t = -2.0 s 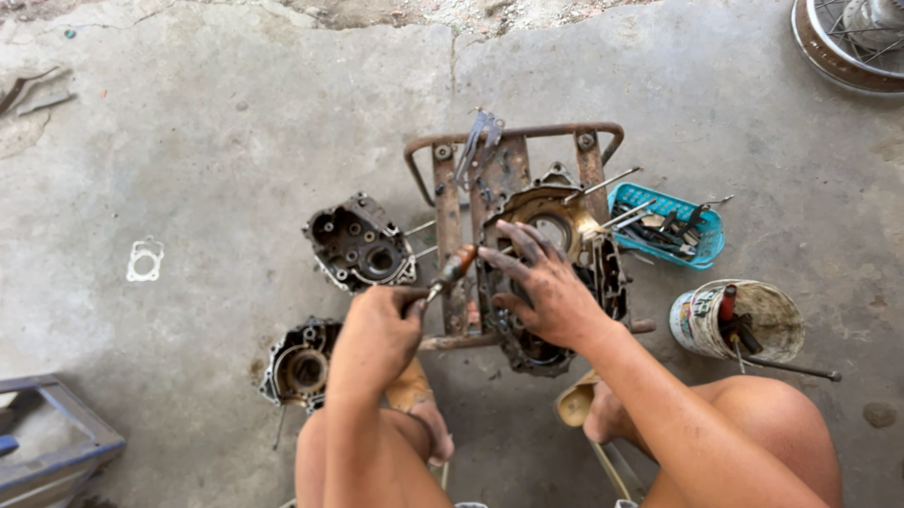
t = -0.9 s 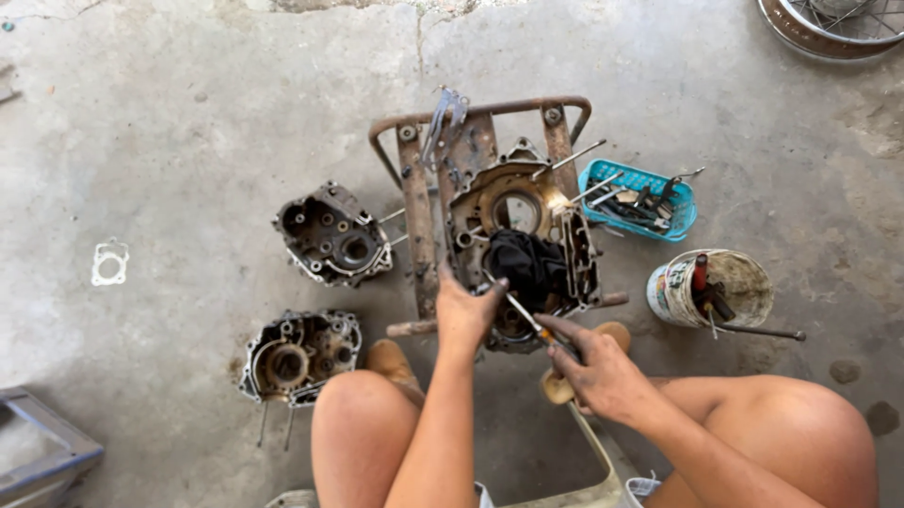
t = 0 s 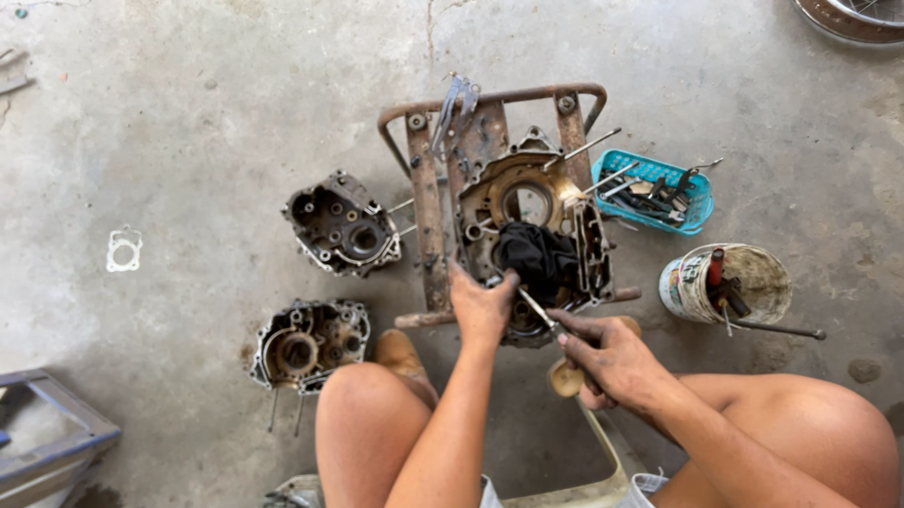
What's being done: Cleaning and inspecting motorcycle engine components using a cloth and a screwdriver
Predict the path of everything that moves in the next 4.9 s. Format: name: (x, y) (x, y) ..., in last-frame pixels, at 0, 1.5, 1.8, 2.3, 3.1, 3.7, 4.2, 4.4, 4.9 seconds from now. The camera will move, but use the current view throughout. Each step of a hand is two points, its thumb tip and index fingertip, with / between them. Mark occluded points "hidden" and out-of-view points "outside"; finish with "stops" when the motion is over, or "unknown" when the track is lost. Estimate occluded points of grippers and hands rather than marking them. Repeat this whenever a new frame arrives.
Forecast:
orange-handled screwdriver: (551, 325) (540, 332) (537, 332) (537, 330) (530, 325) (530, 330) (533, 329) (528, 322) (529, 321)
left hand: (513, 273)/(462, 251) (505, 272)/(461, 255) (503, 269)/(457, 256) (504, 266)/(457, 253) (502, 250)/(454, 244) stops
right hand: (566, 344)/(556, 321) (551, 352)/(533, 323) (543, 350)/(530, 319) (544, 349)/(530, 317) (536, 345)/(525, 320) (533, 337)/(524, 312) stops

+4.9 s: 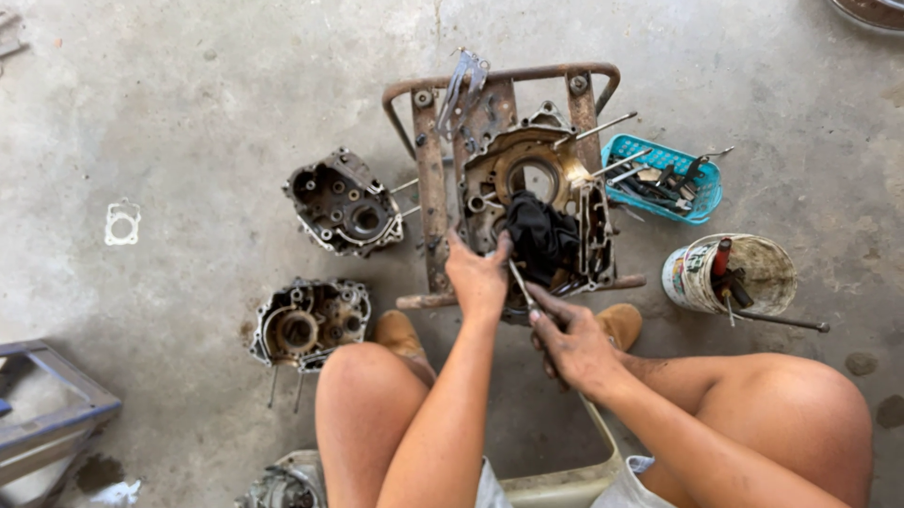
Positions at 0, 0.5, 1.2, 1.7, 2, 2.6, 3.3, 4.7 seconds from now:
orange-handled screwdriver: (533, 306) (533, 310) (534, 309) (533, 306) (534, 307) (538, 305) (549, 262) (531, 226)
left hand: (507, 230)/(457, 224) (511, 234)/(459, 225) (510, 238)/(457, 229) (508, 235)/(460, 227) (509, 236)/(459, 227) (506, 237)/(461, 228) (490, 227)/(462, 222) (497, 235)/(437, 203)
right hand: (537, 319)/(528, 294) (540, 325)/(527, 297) (543, 328)/(532, 299) (540, 321)/(528, 294) (544, 324)/(532, 296) (549, 322)/(537, 295) (560, 289)/(552, 259) (537, 255)/(535, 222)

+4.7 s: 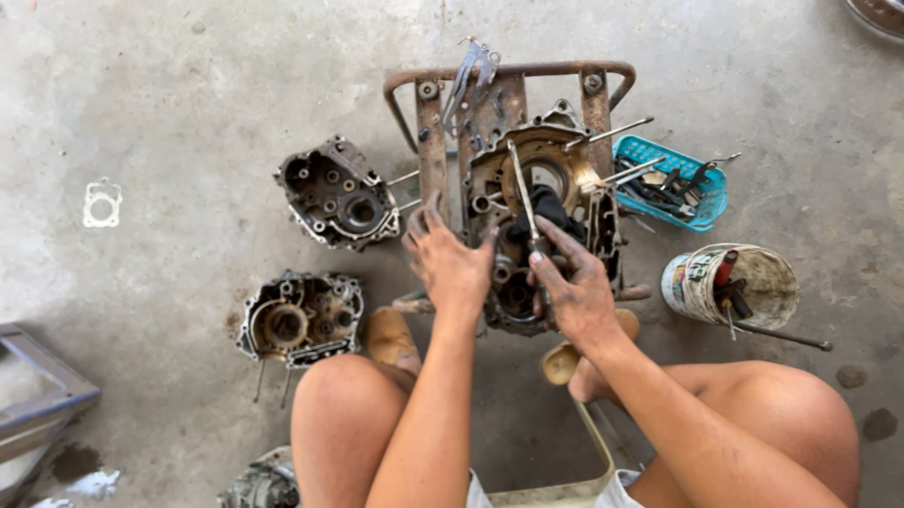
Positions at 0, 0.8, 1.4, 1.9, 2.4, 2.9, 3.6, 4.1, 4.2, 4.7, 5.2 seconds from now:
orange-handled screwdriver: (534, 230) (430, 213) (429, 220) stops
black cloth: (551, 217) (551, 217) (551, 217) (541, 232) (526, 269) (499, 259) (530, 247) (566, 196) (553, 191) (545, 206) (511, 206)
left hand: (497, 237)/(436, 202) (425, 237)/(433, 236) (432, 231)/(442, 245) (513, 253)/(494, 220) (466, 259)/(459, 254) (469, 258)/(466, 262) (495, 267)/(477, 214) (500, 275)/(484, 221) (504, 278)/(486, 219) (509, 281)/(471, 214) (508, 276)/(473, 216)
right hand: (538, 259)/(537, 226) (439, 272)/(431, 230) (428, 275)/(419, 245) (537, 236)/(541, 175) (542, 282)/(542, 263) (505, 285)/(488, 262) (537, 246)/(539, 231) (573, 191)/(577, 168) (559, 197)/(557, 180) (551, 197)/(555, 190) (516, 209)/(514, 200)

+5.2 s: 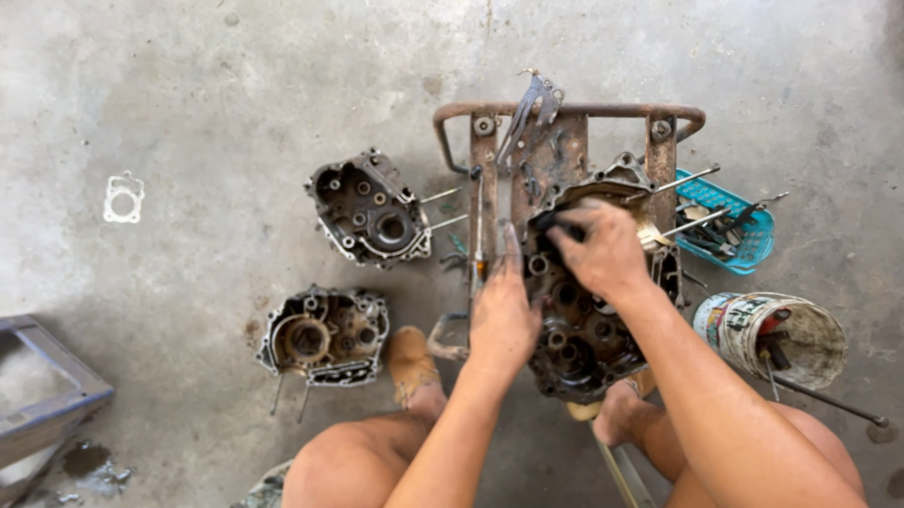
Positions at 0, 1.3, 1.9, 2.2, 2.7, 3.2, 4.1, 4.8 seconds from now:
black cloth: (554, 230) (577, 221) (564, 263) (581, 309) (578, 309) (592, 307) (590, 333) (589, 327)
left hand: (542, 303)/(509, 235) (542, 301)/(509, 254) (534, 307)/(533, 253) (548, 338)/(551, 270) (535, 332)/(557, 272) (545, 331)/(560, 279) stops
right hand: (557, 232)/(555, 221) (578, 201)/(576, 188) (588, 315)/(588, 301) (576, 371)/(572, 360) (562, 371)/(562, 366) (581, 375)/(585, 360) (539, 408)/(522, 377) (548, 388)/(539, 358)

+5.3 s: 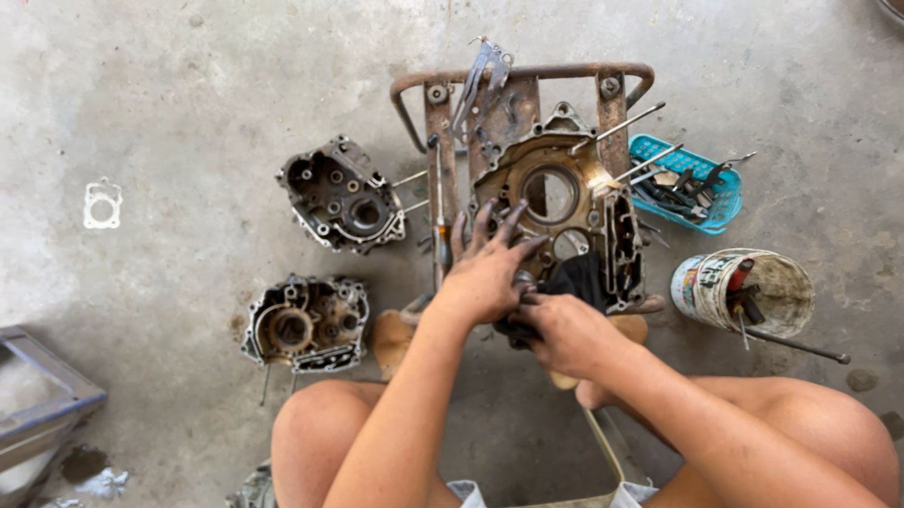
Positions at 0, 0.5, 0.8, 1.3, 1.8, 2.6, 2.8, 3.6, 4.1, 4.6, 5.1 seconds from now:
black cloth: (568, 286) (549, 267) (568, 284) (541, 310) (631, 255) (635, 265) (598, 286) (579, 271) (571, 307) stops
left hand: (527, 291)/(538, 244) (518, 257)/(547, 214) (502, 253)/(527, 217) (529, 245)/(541, 222) (580, 262)/(567, 248) (557, 267)/(540, 263) (545, 283)/(525, 277) (540, 259)/(534, 239) (543, 265)/(539, 242) (548, 265)/(544, 234) (558, 285)/(553, 252)
right hand: (527, 346)/(515, 324) (542, 276)/(536, 256) (546, 338)/(535, 324) (538, 327)/(528, 316) (668, 243)/(678, 227) (655, 261)/(658, 266) (582, 337)/(582, 324) (596, 296)/(583, 283) (576, 353)/(572, 324) (605, 296)/(586, 273) (561, 345)/(560, 343)

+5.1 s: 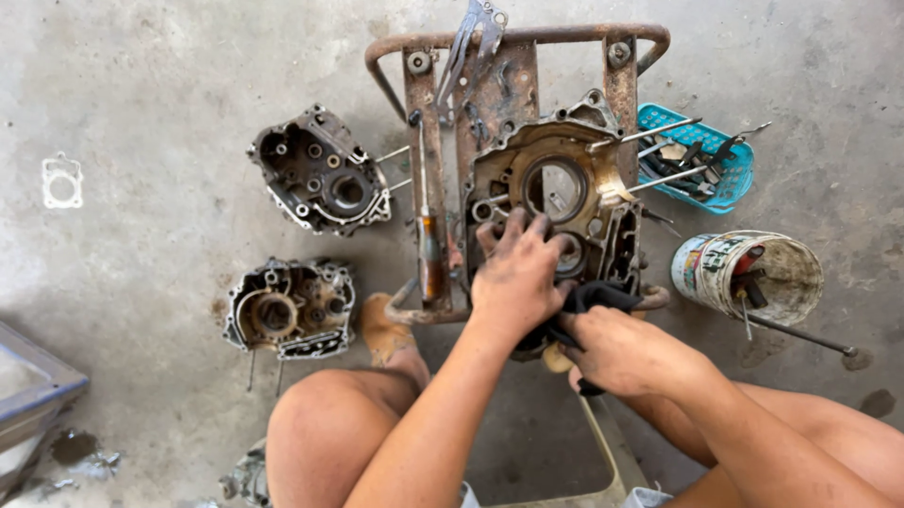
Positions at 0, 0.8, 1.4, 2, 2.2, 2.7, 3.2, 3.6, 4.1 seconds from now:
black cloth: (582, 308) (581, 310) (601, 262) (548, 217) (532, 220) (539, 221) (551, 230) stops
left hand: (565, 289)/(560, 253) (562, 288)/(558, 256) (610, 236)/(594, 215) (543, 240)/(535, 222) (515, 229)/(507, 204) (521, 233)/(513, 219) (538, 251)/(530, 229) stops
right hand: (567, 355)/(565, 350) (554, 357)/(555, 353) (648, 216)/(641, 137) (536, 308)/(533, 304) (525, 317)/(523, 313) (543, 321)/(535, 311) (547, 317)/(550, 317) (538, 316)/(547, 319) (552, 318)/(559, 313)

